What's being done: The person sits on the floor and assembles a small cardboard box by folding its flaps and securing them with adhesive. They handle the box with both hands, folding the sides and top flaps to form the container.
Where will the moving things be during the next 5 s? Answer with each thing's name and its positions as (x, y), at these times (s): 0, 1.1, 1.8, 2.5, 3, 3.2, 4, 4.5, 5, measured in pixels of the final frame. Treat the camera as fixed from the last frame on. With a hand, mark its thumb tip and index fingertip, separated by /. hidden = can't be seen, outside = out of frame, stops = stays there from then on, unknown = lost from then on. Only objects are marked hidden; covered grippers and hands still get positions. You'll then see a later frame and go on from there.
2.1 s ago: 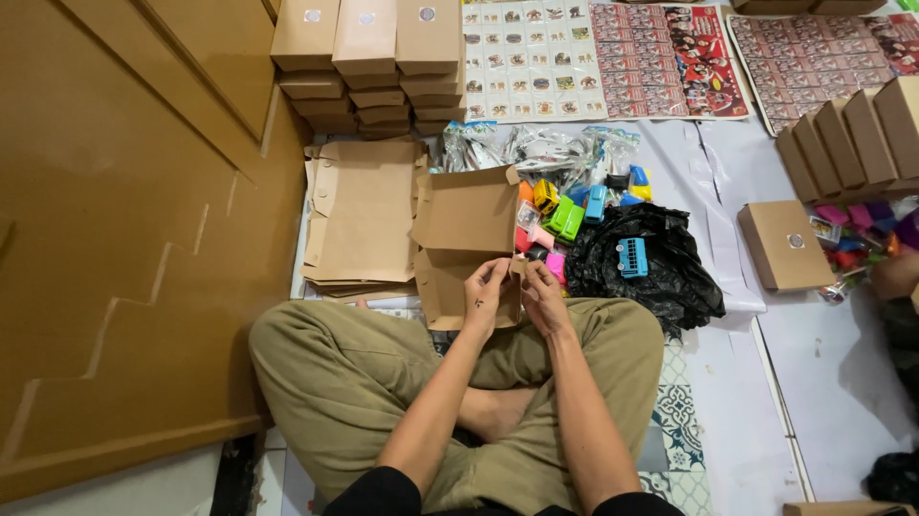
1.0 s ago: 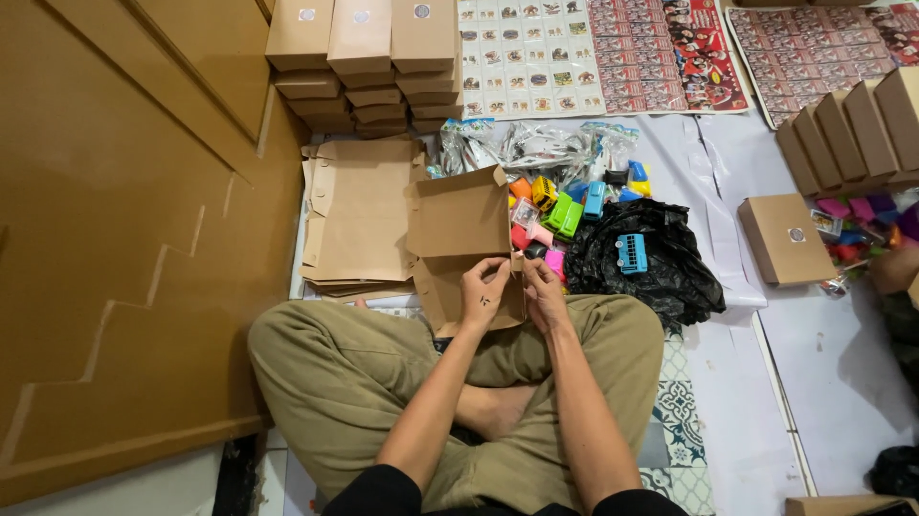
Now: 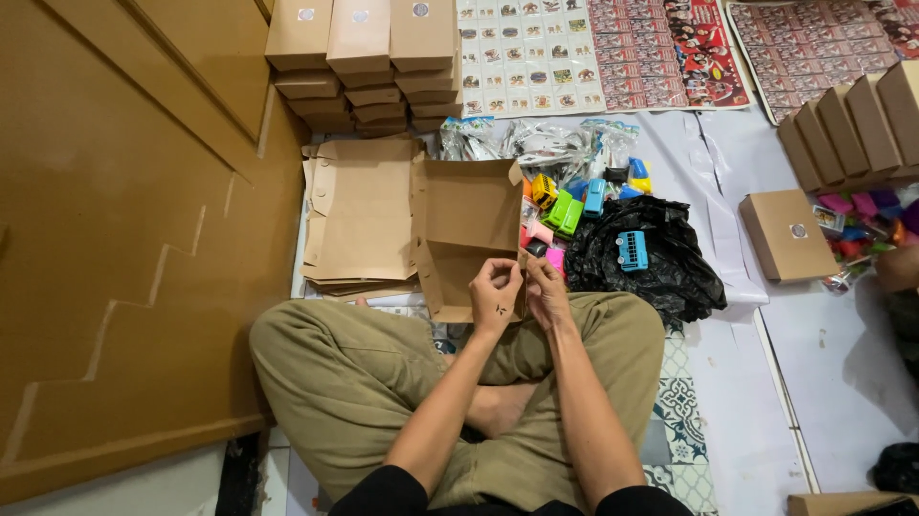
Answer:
left hand: (516, 268)/(514, 267) (523, 265)/(519, 263) (522, 270)/(520, 265) (511, 260)/(513, 255) (514, 262)/(515, 255) (515, 261)/(515, 255) (522, 260)/(515, 249) (524, 258)/(520, 253) (517, 260)/(513, 257)

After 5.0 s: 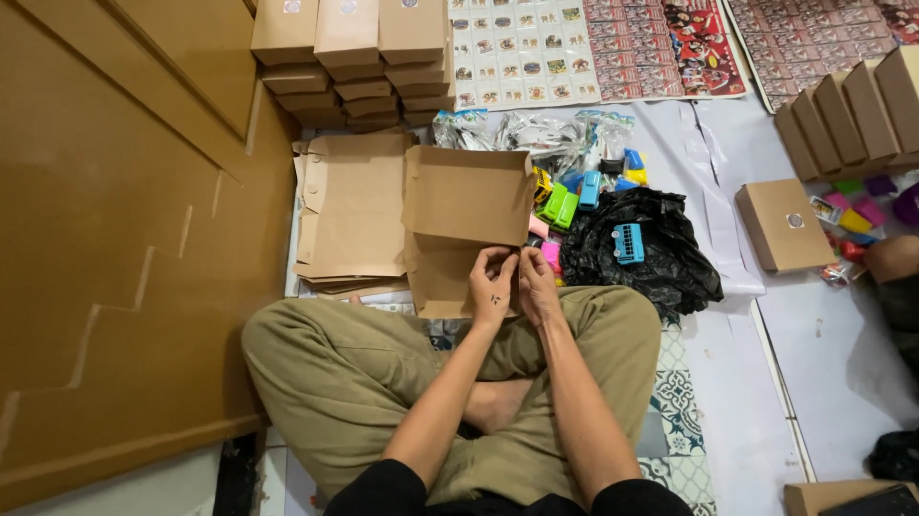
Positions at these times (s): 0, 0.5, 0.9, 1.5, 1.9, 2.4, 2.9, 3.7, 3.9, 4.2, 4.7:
open brown cardboard box: (465, 236) (474, 241) (481, 233) (475, 238) (500, 240) (485, 239) (484, 234) (484, 235) stops
left hand: (514, 254)/(510, 251) (516, 274)/(517, 257) (422, 247)/(406, 233) (426, 247)/(414, 253) (438, 259)/(439, 245) (431, 246)/(428, 239) (416, 253)/(421, 235) (421, 249)/(417, 250) (433, 248)/(429, 252) stops
right hand: (523, 249)/(525, 251) (518, 254)/(525, 247) (527, 251)/(531, 244) (502, 249)/(496, 236) (442, 248)/(436, 243) (445, 228)/(442, 227) (432, 245)/(427, 242) (428, 255)/(425, 251) (429, 258)/(436, 247) stops

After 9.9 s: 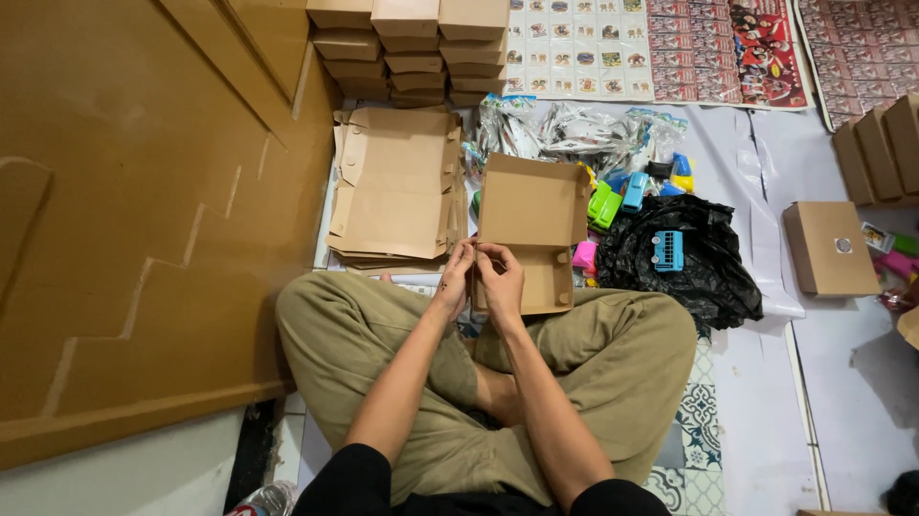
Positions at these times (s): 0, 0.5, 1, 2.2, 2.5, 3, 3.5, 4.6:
open brown cardboard box: (528, 241) (529, 239) (523, 235) (521, 251) (522, 263) (507, 287) (515, 277) (522, 280)
left hand: (466, 240)/(478, 237) (470, 244)/(475, 236) (457, 242)/(462, 237) (476, 264)/(463, 245) (466, 250)/(460, 230) (453, 233)/(444, 224) (454, 239)/(452, 229) (455, 239)/(460, 241)
right hand: (481, 255)/(480, 246) (475, 255)/(477, 246) (470, 254)/(472, 248) (569, 249)/(578, 229) (575, 257)/(583, 235) (562, 230)/(569, 209) (492, 220)/(480, 201) (468, 236)/(487, 225)

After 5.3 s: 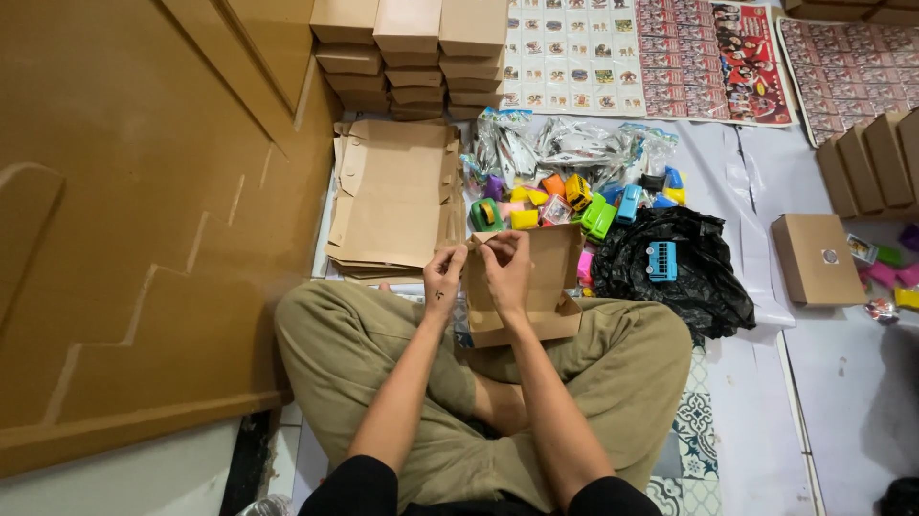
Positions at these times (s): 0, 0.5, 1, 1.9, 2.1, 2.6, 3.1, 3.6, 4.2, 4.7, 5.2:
left hand: (463, 246)/(469, 251) (467, 249)/(471, 252) (466, 247)/(472, 251) (468, 249)/(471, 247) (468, 250)/(472, 247) (468, 251)/(474, 250) (471, 252)/(474, 247) (473, 252)/(476, 247) (469, 248)/(468, 244) (456, 248)/(459, 234) (449, 248)/(457, 246)
right hand: (480, 246)/(496, 233) (486, 247)/(503, 238) (488, 246)/(505, 235) (485, 249)/(494, 241) (481, 252)/(486, 242) (480, 253)/(483, 246) (481, 253)/(482, 247) (481, 252)/(480, 246) (473, 258)/(475, 251) (467, 270)/(462, 253) (553, 263)/(562, 229)

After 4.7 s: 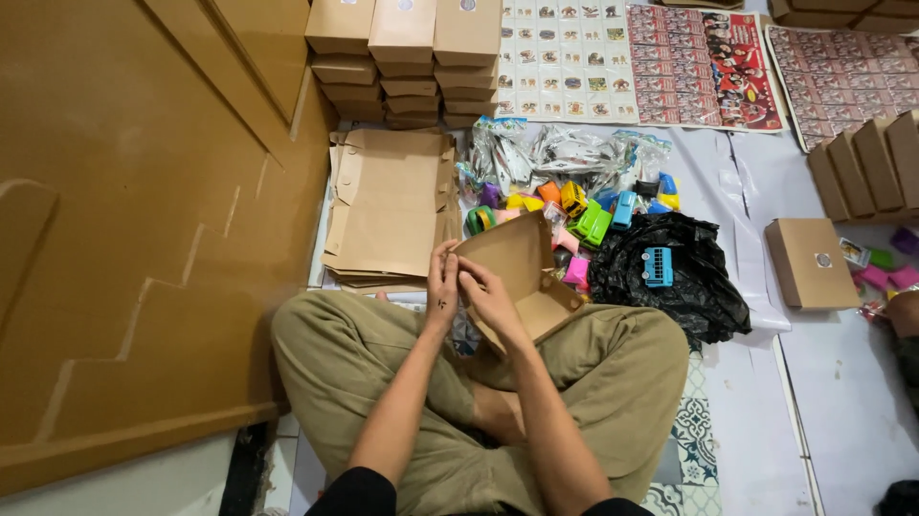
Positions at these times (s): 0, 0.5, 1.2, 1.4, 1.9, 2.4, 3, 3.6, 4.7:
open brown cardboard box: (518, 282) (517, 292) (506, 304) (502, 307) (506, 314) (505, 314) (504, 313) stops
left hand: (451, 254)/(455, 239) (444, 253)/(452, 251) (509, 262)/(512, 248) (547, 259)/(543, 235) (553, 259)/(554, 252) (553, 263)/(550, 242) (551, 262)/(540, 233) (552, 260)/(528, 232) (548, 261)/(511, 230)
right hand: (462, 275)/(458, 258) (548, 267)/(556, 233) (554, 267)/(553, 253) (555, 266)/(554, 260) (566, 263)/(567, 262) stops

